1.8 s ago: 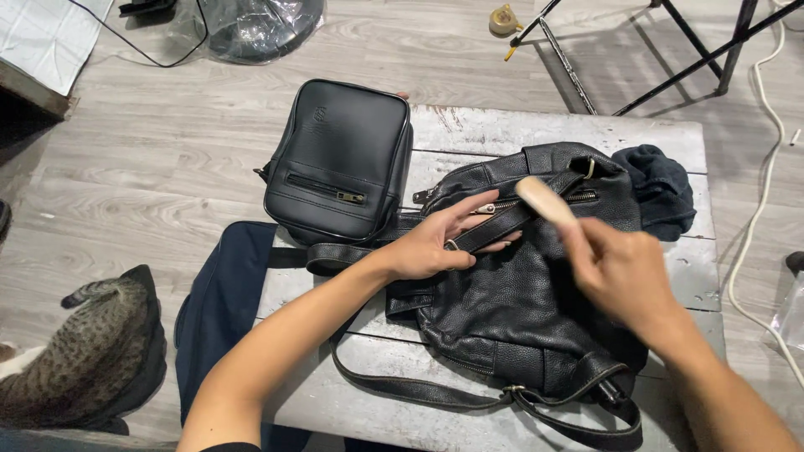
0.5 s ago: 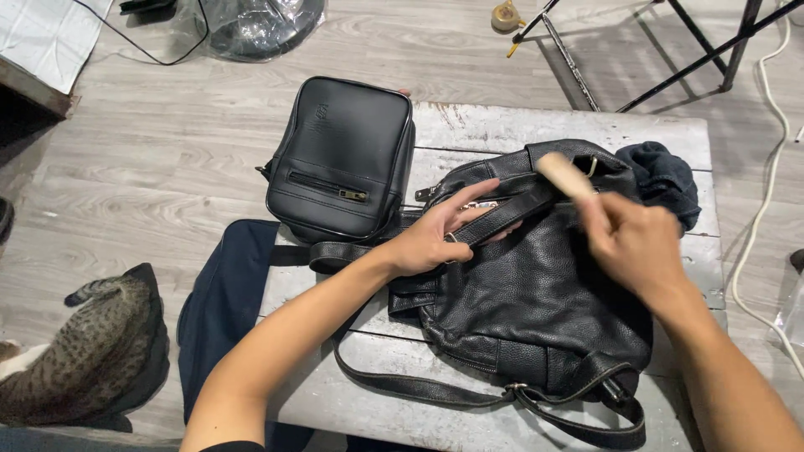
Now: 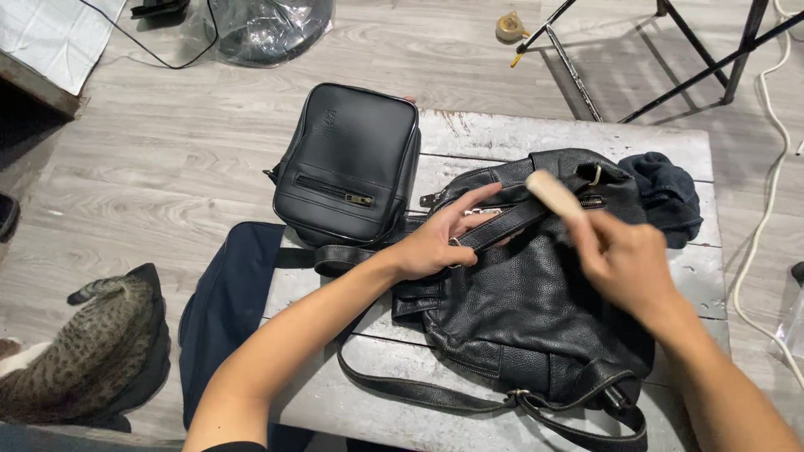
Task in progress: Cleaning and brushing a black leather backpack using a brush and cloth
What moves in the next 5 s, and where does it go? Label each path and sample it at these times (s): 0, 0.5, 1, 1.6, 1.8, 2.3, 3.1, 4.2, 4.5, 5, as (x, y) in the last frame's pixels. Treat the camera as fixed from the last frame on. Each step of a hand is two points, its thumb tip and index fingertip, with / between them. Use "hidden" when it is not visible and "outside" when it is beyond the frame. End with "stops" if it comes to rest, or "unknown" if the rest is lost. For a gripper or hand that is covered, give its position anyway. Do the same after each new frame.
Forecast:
small wooden brush: (560, 202) (520, 246) (545, 212) (517, 244) (563, 200) (550, 213) (501, 257) (524, 294) stops
dark navy cloth: (663, 197) (663, 197) (663, 197) (663, 197) (663, 197) (663, 197) (663, 197) (663, 197) (652, 177) (514, 228)
left hand: (475, 263)/(500, 187) (469, 258)/(497, 184) (473, 263)/(498, 185) (469, 255)/(493, 177) (480, 259)/(499, 181) (469, 257)/(498, 181) (472, 270)/(500, 180) (499, 236)/(509, 236) (492, 270)/(522, 239) (486, 271)/(514, 215)
right hand: (576, 223)/(577, 229) (539, 266)/(534, 269) (563, 237)/(564, 236) (537, 263)/(534, 257) (575, 223)/(581, 226) (560, 236)/(563, 237) (524, 279)/(520, 276) (635, 184)/(635, 190) (643, 177)/(664, 154) (538, 260)/(517, 251)

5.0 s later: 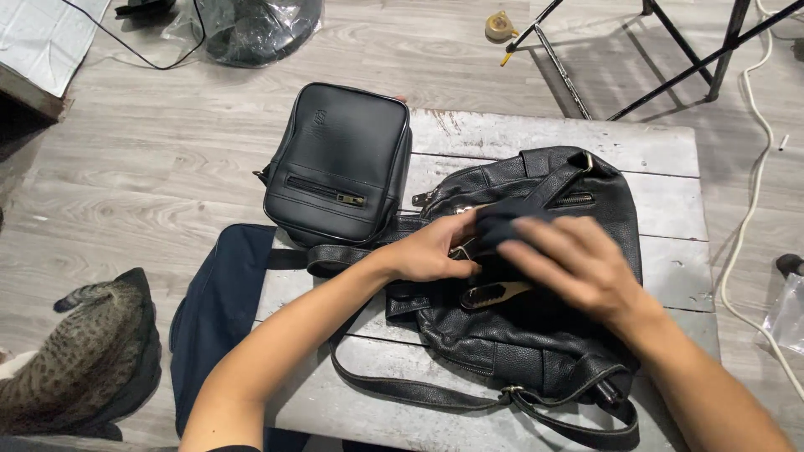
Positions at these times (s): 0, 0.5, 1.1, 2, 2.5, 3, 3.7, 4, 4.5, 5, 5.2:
dark navy cloth: (505, 226) (518, 217) (541, 213) (558, 205) (508, 256) (505, 255) (570, 201) (674, 177) (662, 175) (665, 193) (665, 193)
left hand: (478, 270)/(506, 213) (471, 261)/(494, 195) (471, 260)/(501, 196) (468, 268)/(512, 210) (466, 270)/(507, 208) (466, 268)/(503, 198) (484, 266)/(517, 213) (468, 223)/(480, 197) (463, 185)/(485, 165) (474, 399)/(468, 396) (470, 397)/(465, 392)
right hand: (529, 258)/(509, 249) (541, 239)/(502, 228) (569, 230)/(540, 196) (565, 232)/(546, 196) (534, 277)/(507, 263) (515, 278)/(507, 261) (605, 228)/(582, 192) (683, 191)/(691, 161) (643, 197)/(656, 161) (499, 443)/(522, 393) (492, 398)/(505, 394)

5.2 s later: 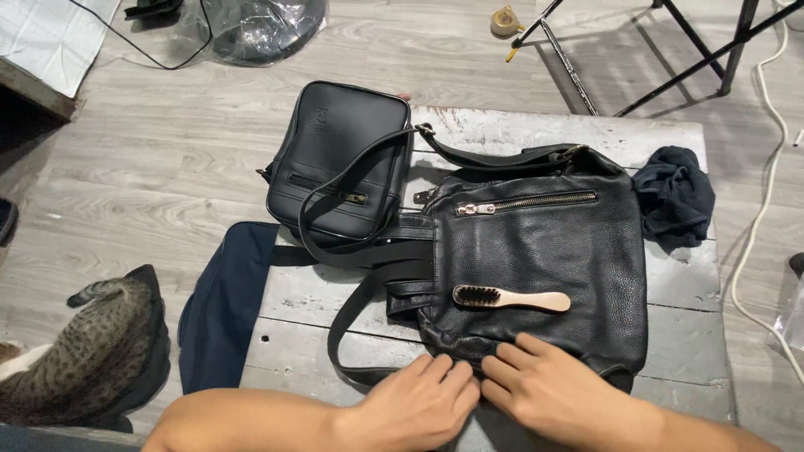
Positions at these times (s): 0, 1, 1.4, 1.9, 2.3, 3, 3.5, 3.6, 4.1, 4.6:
small wooden brush: (511, 299) (511, 299) (511, 299) (511, 299) (499, 301) (487, 304) (498, 299) (522, 253) (539, 244) (495, 265)
left hand: (467, 394)/(463, 389) (435, 266)/(416, 241) (429, 264)/(434, 243) (418, 263)/(430, 230) (511, 310)/(530, 273) (633, 241)/(598, 234) (456, 276)/(445, 253) (449, 291)/(441, 255) (507, 314)/(490, 271) (501, 266)/(522, 265)
right hand: (490, 395)/(503, 391) (707, 246)/(712, 261) (652, 241)/(677, 261) (675, 209)/(675, 200) (601, 315)/(570, 278) (520, 307)/(499, 286) (522, 309)/(517, 294) (537, 275)/(544, 266) (526, 274)/(514, 253) (524, 269)/(518, 276)

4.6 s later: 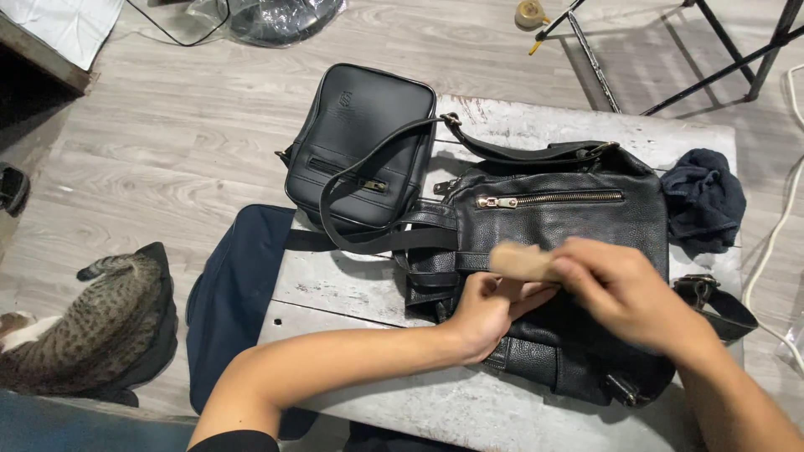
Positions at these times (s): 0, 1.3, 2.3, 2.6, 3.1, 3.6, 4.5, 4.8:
black leather backpack: (550, 270) (545, 269) (547, 270) (548, 274) (549, 268) (555, 271) (543, 264) (540, 256)
small wooden brush: (534, 264) (500, 247) (515, 249) (546, 220) (496, 268) (572, 188) (582, 185) (581, 183)
left hand: (529, 265)/(549, 265) (524, 275)/(542, 281) (524, 278)/(543, 271) (507, 263)/(516, 228) (457, 218)/(517, 212) (533, 284)/(550, 298) (439, 247)/(411, 233) (431, 221)/(408, 206)
right hand: (557, 269)/(548, 276) (526, 259)/(502, 232) (537, 264)/(515, 233) (567, 241)/(556, 203) (523, 288)/(497, 256) (592, 208)/(585, 181) (554, 226)/(608, 221) (575, 207)/(604, 211)

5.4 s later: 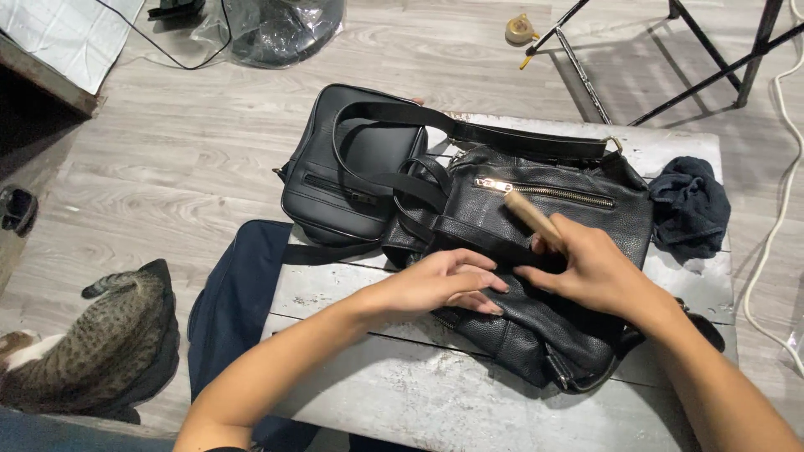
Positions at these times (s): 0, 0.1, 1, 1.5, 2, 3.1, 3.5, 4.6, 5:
small wooden brush: (538, 220) (560, 205) (495, 251) (494, 255) (549, 211) (504, 234) (507, 241) (496, 253) (495, 255)
left hand: (489, 279)/(489, 263) (497, 263)/(497, 257) (459, 215)/(501, 217) (460, 216)/(501, 222) (447, 211)/(489, 214) (462, 210)/(507, 213) (448, 205)/(489, 207) (460, 210)/(501, 214) (452, 207)/(493, 207)
right hand: (523, 274)/(537, 244) (530, 265)/(538, 244) (510, 267)/(528, 272) (508, 270)/(529, 273) (528, 264)/(572, 246) (515, 258)/(534, 260) (528, 255)/(544, 260) (517, 268)/(532, 269) (520, 265)/(537, 265)

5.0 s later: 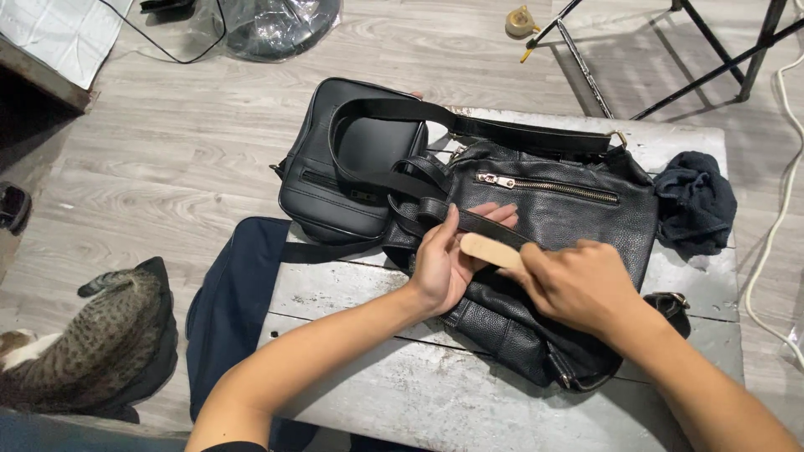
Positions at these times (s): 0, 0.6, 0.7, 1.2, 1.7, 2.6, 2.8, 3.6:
small wooden brush: (499, 254) (543, 218) (540, 221) (529, 230) (503, 242) (537, 217) (542, 212) (520, 231)
left hand: (455, 204)/(497, 204) (448, 204)/(495, 204) (501, 235)/(507, 224) (476, 218)/(496, 224) (464, 205)/(499, 211) (453, 208)/(484, 206) (455, 204)/(489, 201) (475, 216)/(511, 217)
right hand: (525, 263)/(542, 263) (524, 253)/(543, 252) (519, 245)/(546, 252) (527, 254)/(552, 250) (518, 256)/(543, 264) (542, 237)/(573, 245) (535, 253)/(559, 248) (514, 263)/(556, 244)

